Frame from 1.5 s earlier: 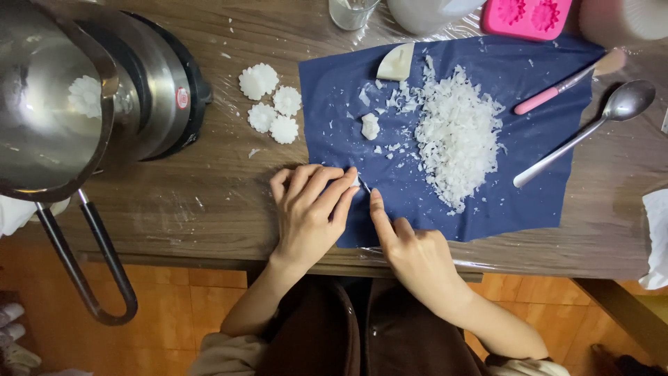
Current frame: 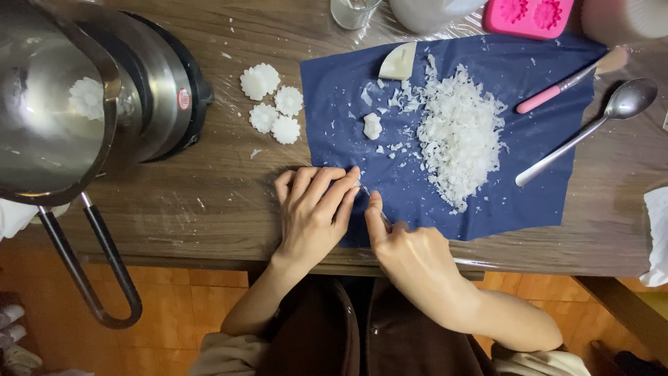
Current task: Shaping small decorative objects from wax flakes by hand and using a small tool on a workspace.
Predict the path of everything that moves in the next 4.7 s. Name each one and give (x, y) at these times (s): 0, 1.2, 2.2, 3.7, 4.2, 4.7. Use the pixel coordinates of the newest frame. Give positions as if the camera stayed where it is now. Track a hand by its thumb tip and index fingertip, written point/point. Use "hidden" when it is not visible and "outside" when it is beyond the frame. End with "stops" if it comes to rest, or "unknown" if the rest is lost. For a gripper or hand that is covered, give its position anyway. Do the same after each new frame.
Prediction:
small metal craft knife: (366, 191) (365, 189) (365, 188) (383, 176) (343, 205) (403, 173)
small white wax piece: (357, 182) (357, 182) (357, 180) (335, 181) (329, 174) (332, 175)
left hand: (357, 184)/(359, 172) (354, 186)/(360, 173) (346, 184)/(363, 171) (324, 177)/(321, 182) (327, 175)/(326, 170) (329, 178)/(332, 169)
right hand: (407, 231)/(376, 195) (403, 228)/(372, 194) (398, 229)/(374, 198) (400, 214)/(386, 189) (371, 239)/(353, 212) (412, 204)/(401, 178)

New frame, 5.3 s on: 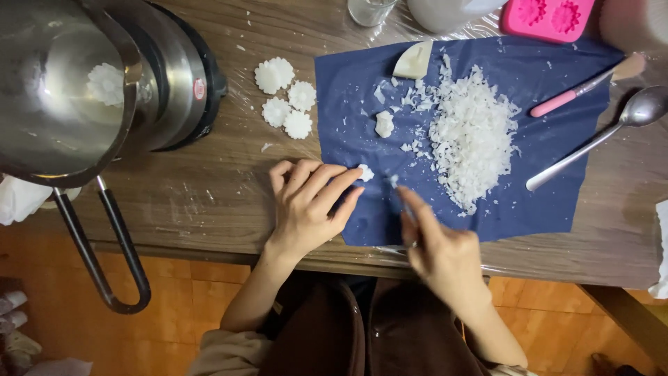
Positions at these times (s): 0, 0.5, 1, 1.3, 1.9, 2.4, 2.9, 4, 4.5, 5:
small metal craft knife: (397, 186) (378, 188) (380, 195) (382, 195) (382, 195) (386, 197) (385, 197) (379, 194) stops
small white wax piece: (365, 172) (365, 178) (368, 178) (370, 176) (375, 181) (376, 183) (378, 184) (377, 180) (373, 180) (370, 180)
left hand: (360, 183)/(364, 173) (355, 176)/(365, 165) (367, 179)/(367, 175) (369, 184)/(374, 181) (358, 180)/(379, 174) (360, 182)/(381, 175) (359, 183)/(383, 178) (362, 178)/(375, 169) (368, 177)/(369, 166) (369, 178)/(367, 169)
right hand: (411, 221)/(398, 195) (402, 223)/(385, 194) (396, 227)/(388, 198) (408, 230)/(391, 200) (405, 230)/(389, 200) (419, 232)/(394, 202) (440, 238)/(392, 201) (425, 237)/(389, 201) (419, 236)/(390, 201) (412, 233)/(389, 198)

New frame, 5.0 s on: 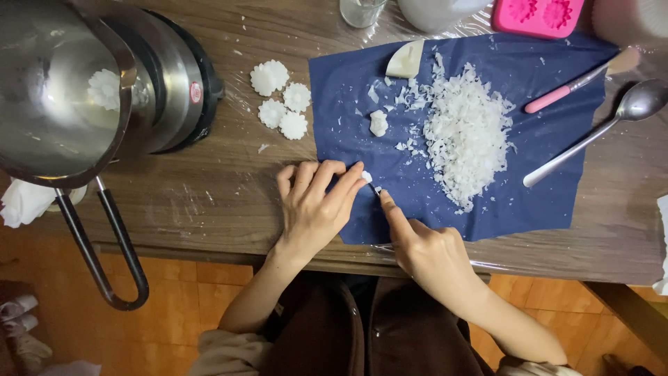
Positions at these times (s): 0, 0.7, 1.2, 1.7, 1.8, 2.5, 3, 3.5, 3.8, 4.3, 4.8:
small metal craft knife: (376, 190) (383, 192) (378, 192) (375, 192) (375, 191) (389, 180) (413, 181) (372, 182) stops
left hand: (364, 175)/(362, 165) (370, 180)/(365, 164) (375, 183)/(365, 170) (372, 185)/(367, 170) (372, 185)/(367, 170) (358, 183)/(368, 176) (361, 180)/(364, 165) (364, 182)/(364, 166) stops
right hand: (410, 229)/(385, 194) (409, 233)/(390, 195) (401, 229)/(385, 193) (413, 236)/(384, 197) (409, 234)/(383, 196) (412, 220)/(396, 194) (429, 213)/(414, 186) (398, 223)/(374, 194) (395, 222)/(373, 199) (398, 230)/(371, 194) (383, 225)/(369, 192)

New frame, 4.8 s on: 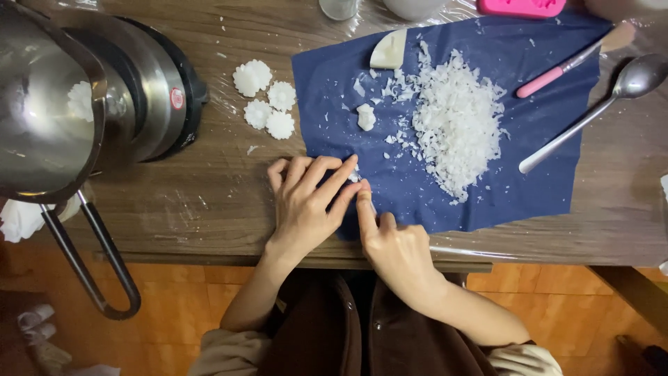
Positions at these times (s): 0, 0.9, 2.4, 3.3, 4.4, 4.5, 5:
small metal craft knife: (361, 180) (364, 174) (367, 179) (383, 174) (366, 181) stops
left hand: (359, 181)/(357, 160) (355, 178)/(363, 158) (361, 176)/(352, 166) (357, 180)/(354, 157) (357, 173)/(349, 173) (359, 174)/(352, 169) (364, 175)/(356, 174)
right hand: (378, 219)/(362, 187) (382, 210)/(365, 189) (406, 224)/(372, 181) (403, 210)/(383, 182) (396, 219)/(371, 189) (395, 219)/(375, 187) (399, 227)/(374, 191)

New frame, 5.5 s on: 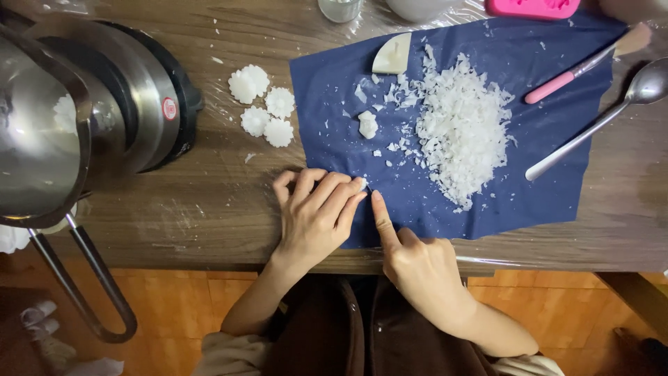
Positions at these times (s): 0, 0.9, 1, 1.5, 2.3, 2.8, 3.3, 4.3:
left hand: (364, 187)/(359, 185) (362, 185)/(357, 180) (360, 185)/(354, 182) (360, 186)/(351, 187) (356, 188)/(354, 187) stops
right hand: (409, 237)/(378, 197) (399, 230)/(380, 199) (394, 231)/(379, 200) (394, 232)/(375, 203) (410, 240)/(376, 194) (406, 238)/(372, 195) (395, 236)/(370, 198) (393, 225)/(365, 195)

